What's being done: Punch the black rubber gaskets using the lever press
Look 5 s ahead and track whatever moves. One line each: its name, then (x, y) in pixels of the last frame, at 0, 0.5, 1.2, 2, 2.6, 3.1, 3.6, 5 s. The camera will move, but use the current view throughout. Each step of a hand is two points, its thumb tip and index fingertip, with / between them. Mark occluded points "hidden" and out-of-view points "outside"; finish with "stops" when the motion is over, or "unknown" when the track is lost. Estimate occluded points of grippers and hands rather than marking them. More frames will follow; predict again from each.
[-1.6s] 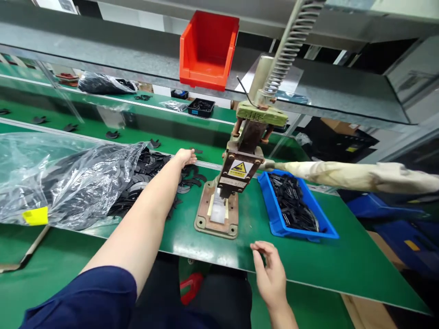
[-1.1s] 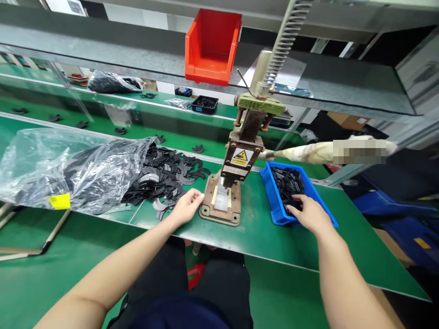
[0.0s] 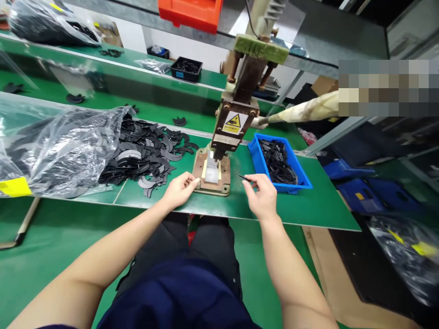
tape-wrapped press lever: (326, 106) (326, 106) (326, 106) (268, 156) stops
small black strip: (245, 178) (215, 194) (209, 174) (213, 163) stops
curved black rubber gasket: hidden hidden hidden hidden (195, 145) (198, 136) (206, 157) (213, 164)
left hand: (199, 181)/(195, 185) (210, 202)/(212, 190) (204, 178)/(206, 176) (208, 166)/(214, 167) (193, 148)/(195, 142) (196, 139)/(200, 137) (209, 162)/(202, 163) (185, 148)/(187, 143)
right hand: (245, 183)/(245, 179) (221, 202)/(220, 196) (241, 183)/(245, 171) (256, 182)/(262, 190) (254, 186)/(258, 194) stops

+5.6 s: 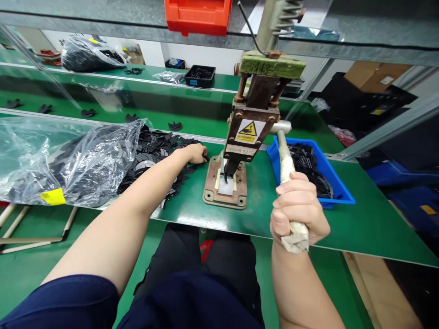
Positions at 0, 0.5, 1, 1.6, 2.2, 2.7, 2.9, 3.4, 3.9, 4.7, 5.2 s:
tape-wrapped press lever: (287, 169) (287, 169) (285, 170) (285, 169) (284, 168) (282, 168) (301, 168) (357, 112) stops
small black strip: (228, 175) (228, 175) (228, 175) (228, 175) (228, 175) (228, 175) (228, 175) (229, 190) (234, 202) (227, 203) hidden
curved black rubber gasket: (226, 175) (226, 175) (226, 175) (226, 175) (226, 175) (226, 175) (226, 175) (225, 187) (227, 201) (218, 205) (199, 146)
curved black rubber gasket: (205, 155) (205, 146) (213, 167) (216, 173) (217, 171) (217, 173) (216, 173) (208, 189) (208, 202) (211, 203) (197, 146)
left hand: (204, 162)/(205, 155) (209, 152)/(204, 151) (221, 176)/(217, 165) (221, 175)/(213, 175) (224, 171)/(215, 171) (226, 173)/(216, 173) (226, 172)/(218, 173) (218, 188)/(204, 190) (221, 199)/(210, 203) (217, 199)/(208, 195) (203, 147)/(196, 151)
right hand: (275, 209)/(278, 215) (273, 207)/(277, 215) (275, 209)/(278, 216) (275, 209)/(279, 216) (275, 210)/(277, 215) (275, 210)/(277, 216) (309, 196)/(314, 181) (225, 198)/(229, 187) (214, 205)/(218, 203) (220, 210)/(218, 207) (254, 206)/(253, 199)

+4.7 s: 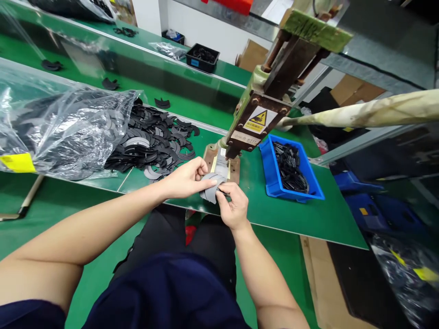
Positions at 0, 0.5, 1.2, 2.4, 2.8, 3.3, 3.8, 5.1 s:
curved black rubber gasket: (215, 189) (198, 130) (201, 115) stops
curved black rubber gasket: (210, 186) (198, 130) hidden hidden hidden hidden hidden hidden
small black strip: hidden hidden hidden hidden (243, 172) (228, 162) (228, 164) (237, 171)
left hand: (218, 182)/(207, 178) (203, 132)/(196, 135) (206, 127)/(204, 129) (205, 182)/(198, 191) (206, 184)/(199, 192) (208, 185)/(198, 192) stops
right hand: (218, 193)/(216, 191) (246, 193)/(246, 188) (249, 196)/(245, 193) unknown

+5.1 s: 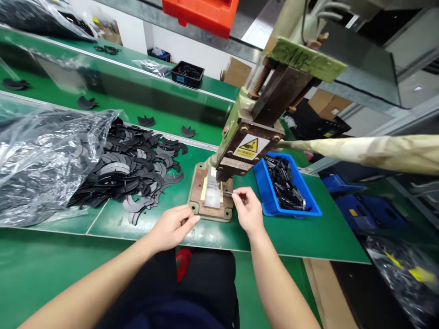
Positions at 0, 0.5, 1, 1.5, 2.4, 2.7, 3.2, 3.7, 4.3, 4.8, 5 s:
tape-wrapped press lever: (364, 151) (364, 151) (364, 151) (364, 151) (364, 151) (364, 151) (414, 139) (287, 191) (281, 188) stops
small black strip: (228, 194) (228, 202) (220, 200) (220, 207) (205, 231) (210, 218) (214, 183) stops
left hand: (198, 217)/(187, 227) (195, 226)/(190, 232) (195, 225)/(194, 230) (193, 222)/(189, 227) (200, 241)/(200, 239) (209, 231)/(206, 218) (210, 185)/(211, 185) (210, 185)/(211, 186) (118, 168)/(121, 164) (117, 208)/(132, 197) (125, 203)/(135, 196)
right hand: (235, 194)/(234, 194) (231, 206)/(229, 201) (226, 206)/(222, 198) (222, 208)/(224, 206) (208, 232)/(205, 232) (220, 228)/(217, 218) unknown

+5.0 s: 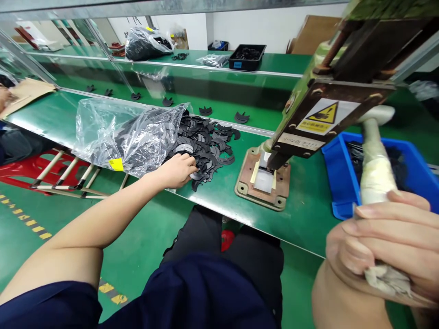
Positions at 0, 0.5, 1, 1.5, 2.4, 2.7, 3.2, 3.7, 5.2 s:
curved black rubber gasket: (195, 175) (197, 179) (196, 171) (242, 174) (260, 169) (259, 171) (259, 170) (259, 170) (264, 171)
curved black rubber gasket: (196, 184) (196, 184) (196, 184) (196, 184) (196, 184) (196, 184) (196, 184) (196, 184) (225, 188)
left hand: (190, 177)/(196, 173) (193, 183)/(195, 177) (199, 177)/(199, 173) (244, 175)/(243, 175) (273, 171)/(263, 167) (271, 173)/(265, 167) (272, 171)/(262, 170) (273, 168)/(263, 169) (219, 187)/(222, 186)
right hand: (343, 233)/(350, 243) (345, 237)/(350, 245) (347, 242)/(348, 247) (349, 240)/(351, 248) (364, 244)/(354, 250) (368, 245)/(354, 249) (356, 239)/(353, 248) (356, 241)/(354, 248) (349, 237)/(353, 247)

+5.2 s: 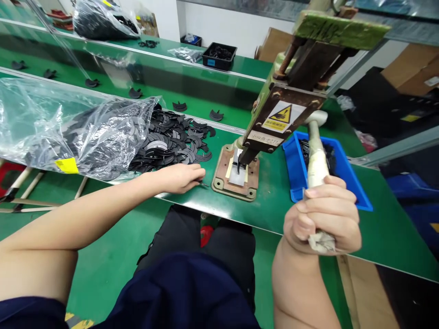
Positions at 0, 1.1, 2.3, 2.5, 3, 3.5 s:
tape-wrapped press lever: (318, 170) (318, 169) (412, 114) outside stops
small black strip: (239, 165) (239, 165) (239, 165) (239, 176) (248, 195) (241, 196)
curved black rubber gasket: (239, 164) (239, 164) (239, 164) (237, 173) (240, 194) (232, 193)
curved black rubber gasket: (201, 183) (231, 157) (225, 162) (223, 170) (223, 192) (224, 194)
left hand: (196, 182)/(199, 182) (236, 163)/(229, 163) (236, 162)/(229, 165) (235, 170)/(224, 175) (241, 190)/(229, 195) (233, 186)/(221, 184)

